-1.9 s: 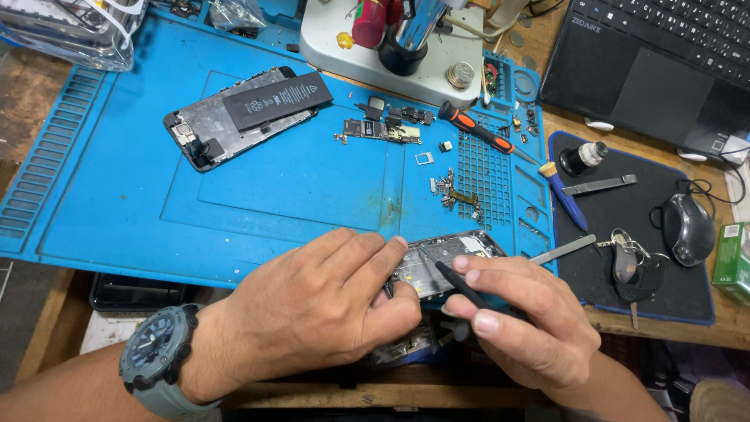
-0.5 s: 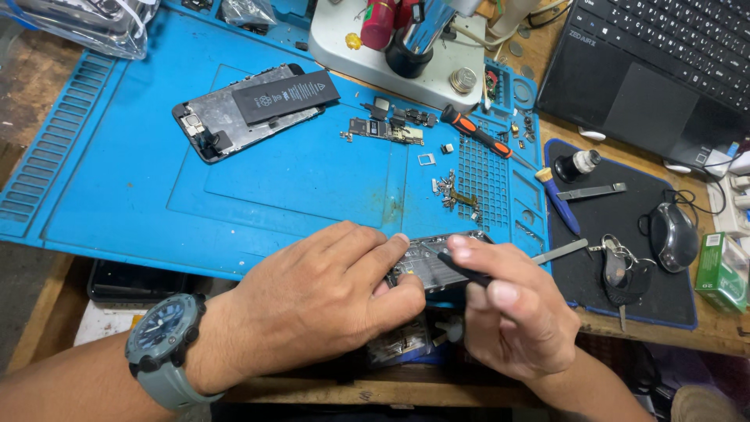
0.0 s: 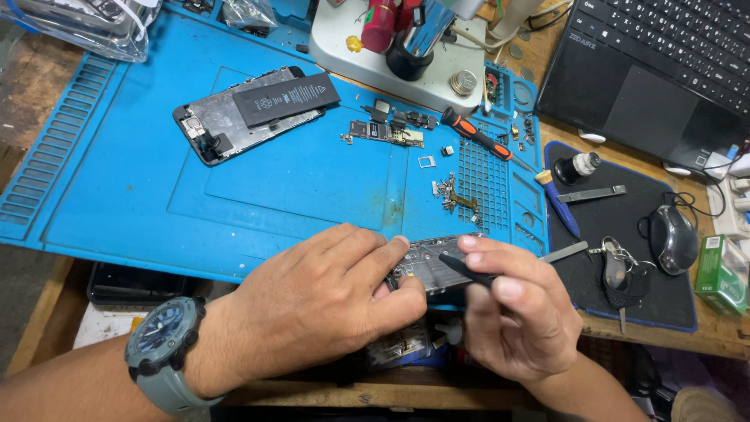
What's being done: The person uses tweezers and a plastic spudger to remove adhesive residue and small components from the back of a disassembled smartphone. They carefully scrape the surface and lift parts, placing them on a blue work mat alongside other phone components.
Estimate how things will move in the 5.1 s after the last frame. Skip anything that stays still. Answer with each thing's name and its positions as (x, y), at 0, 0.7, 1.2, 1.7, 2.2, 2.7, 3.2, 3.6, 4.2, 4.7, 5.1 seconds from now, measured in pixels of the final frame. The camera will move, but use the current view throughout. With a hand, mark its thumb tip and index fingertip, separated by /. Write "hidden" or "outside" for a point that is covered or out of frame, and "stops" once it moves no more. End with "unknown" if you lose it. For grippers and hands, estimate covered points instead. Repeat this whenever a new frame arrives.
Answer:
left hand: (389, 301)/(396, 284) (388, 303)/(399, 287) (416, 323)/(397, 279) stops
right hand: (469, 287)/(501, 274) (470, 293)/(506, 278) (470, 292)/(504, 275) (468, 294)/(512, 276) (470, 290)/(512, 269) (475, 291)/(522, 274) (471, 291)/(506, 278) (460, 295)/(504, 290) (471, 298)/(507, 284) (474, 291)/(514, 278) (471, 284)/(524, 273)

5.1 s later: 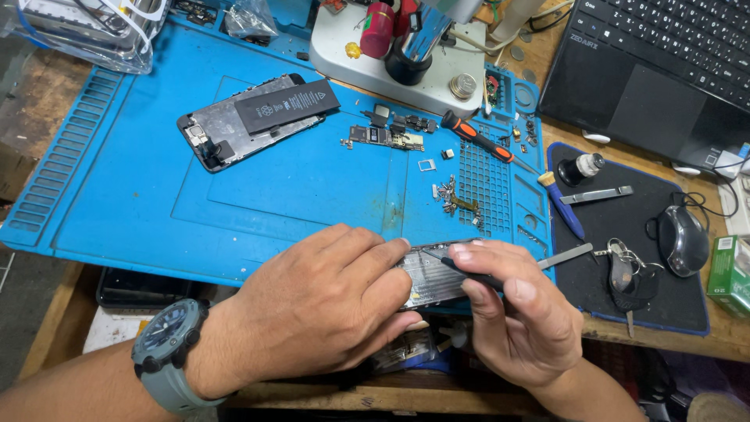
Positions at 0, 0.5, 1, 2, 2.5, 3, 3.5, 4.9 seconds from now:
phone rear housing: (435, 273) (444, 275) (477, 281) (477, 281) (472, 280) (471, 279) (459, 277) (452, 278)
black screwdriver with yellow cap: (478, 277) (508, 271) (534, 251) (541, 281) (499, 302) (486, 295) (479, 293) (472, 306)
left hand: (413, 323)/(391, 285) (407, 327)/(392, 283) (460, 274)/(456, 236) (465, 296)/(444, 224) (458, 334)/(417, 295) (459, 329)/(404, 288) (455, 333)/(392, 292) (441, 325)/(397, 285)
right hand: (470, 284)/(518, 273) (505, 280)/(590, 269) (528, 261)/(593, 233) (523, 285)/(572, 266) (488, 309)/(543, 313) (480, 301)/(525, 304) (474, 300)/(516, 301) (454, 316)/(480, 322)

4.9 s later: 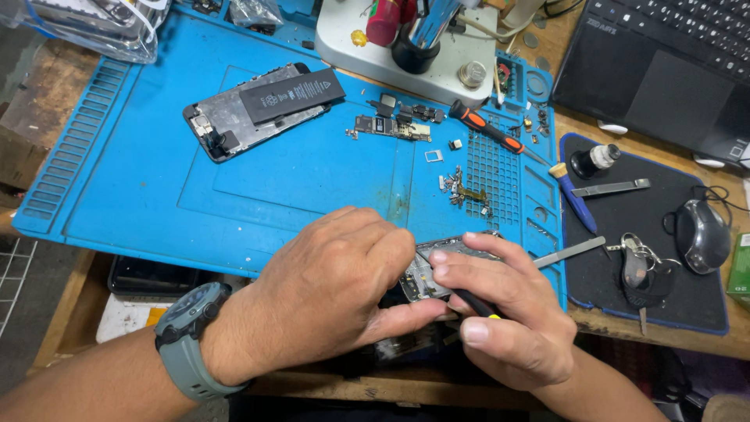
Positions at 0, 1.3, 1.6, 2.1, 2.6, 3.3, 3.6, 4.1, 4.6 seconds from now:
phone rear housing: (448, 268) (446, 268) (443, 270) (441, 271) (440, 272) (436, 273) stops
black screwdriver with yellow cap: (466, 297) (463, 286) (458, 292) (462, 283) (463, 278) (458, 281) (456, 283) (459, 283) (463, 281)
right hand: (449, 306)/(473, 312) (456, 299)/(476, 314) (448, 290)/(464, 303) (455, 290)/(475, 305) (450, 291)/(484, 297) (442, 305)/(478, 297) (449, 304)/(476, 293) (454, 301)/(483, 294) (460, 299)/(489, 285)

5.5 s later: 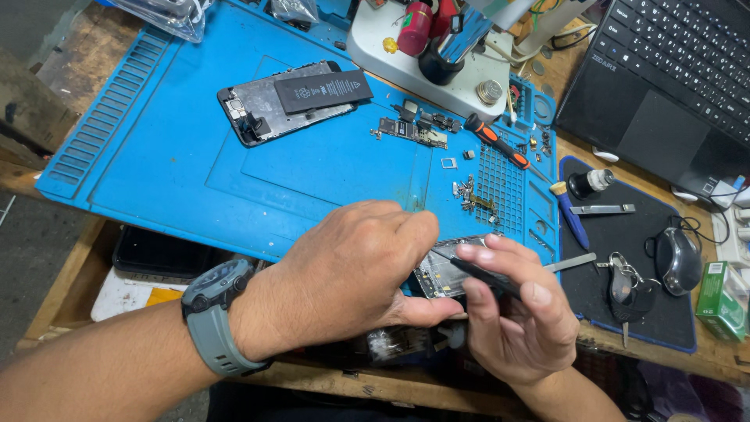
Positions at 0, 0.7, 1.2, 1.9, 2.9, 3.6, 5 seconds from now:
phone rear housing: (458, 268) (496, 269) (571, 285) (571, 285) (571, 285) (508, 272) (496, 271)
black screwdriver with yellow cap: (484, 275) (645, 264) (674, 243) outside (585, 219) stops
silver metal tweezers: (566, 264) (566, 264) (566, 264) (566, 264) (553, 282) (574, 266) (500, 237)
left hand: (451, 316)/(409, 258) (440, 307)/(420, 250) (520, 251)/(522, 212) (484, 174)/(522, 158) (521, 350)/(535, 270) (442, 304)/(445, 245) (436, 303)/(433, 240)
right hand: (471, 281)/(537, 279) (591, 270)/(705, 258) (593, 236)/(668, 226) (649, 272)/outside (552, 298)/(561, 274) (586, 287)/(586, 260) (505, 251)/(508, 233)

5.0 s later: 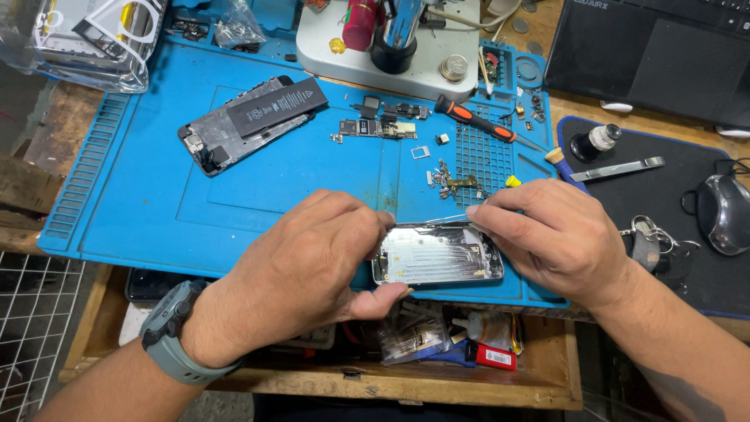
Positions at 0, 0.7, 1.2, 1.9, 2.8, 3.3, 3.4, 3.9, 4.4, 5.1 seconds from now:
phone rear housing: (437, 254) (435, 254) (433, 254) (431, 255) (438, 255) (434, 255) (433, 257) (435, 271) stops
silver metal tweezers: (462, 217) (461, 221) (494, 191) (490, 187) (490, 221) (493, 217) (498, 215) (440, 233) (438, 239) (431, 241)
left hand: (398, 293)/(383, 231) (396, 294)/(379, 234) (396, 294)/(380, 233) (392, 297)/(379, 230) (394, 294)/(367, 228) (388, 302)/(366, 227) (387, 308)/(363, 228) (382, 312)/(362, 237) (384, 310)/(371, 236) (383, 313)/(365, 241)
right hand: (483, 230)/(474, 211) (483, 231)/(476, 214) (524, 194)/(516, 192) (512, 195)/(514, 189) (495, 222)/(513, 211) (498, 217)/(518, 207) (499, 215)/(520, 204) (447, 233)/(461, 213) (451, 243)/(464, 223) (445, 245)/(457, 225)

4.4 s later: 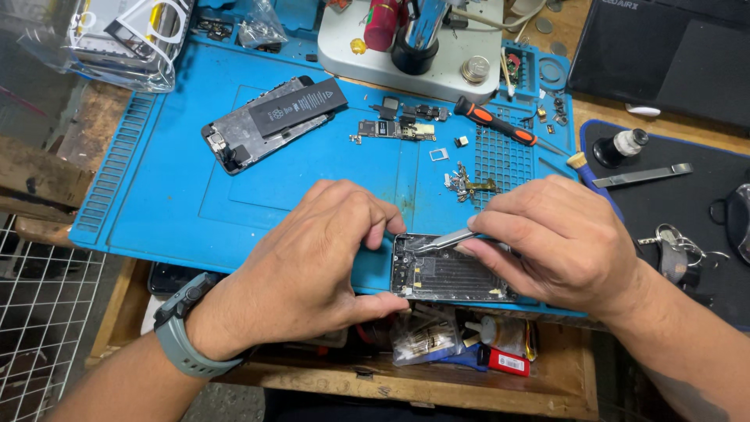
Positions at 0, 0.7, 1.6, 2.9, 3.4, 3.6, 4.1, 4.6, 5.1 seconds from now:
silver metal tweezers: (455, 238) (450, 239) (455, 237) (454, 253) (451, 252) (451, 254) (451, 255) (457, 252) (452, 259)
left hand: (399, 308)/(388, 233) (397, 310)/(381, 238) (397, 311)/(375, 239) (396, 309)/(389, 234) (395, 307)/(383, 236) (395, 307)/(387, 232) (395, 307)/(388, 232) (396, 306)/(386, 232) (396, 306)/(372, 251)
right hand: (467, 243)/(481, 223) (461, 245)/(474, 225) (468, 238)/(482, 220) (459, 259)/(474, 238) (458, 259)/(475, 244) (460, 257)/(475, 242) (458, 259)/(473, 241) (466, 253)/(484, 234) (457, 262)/(474, 244)

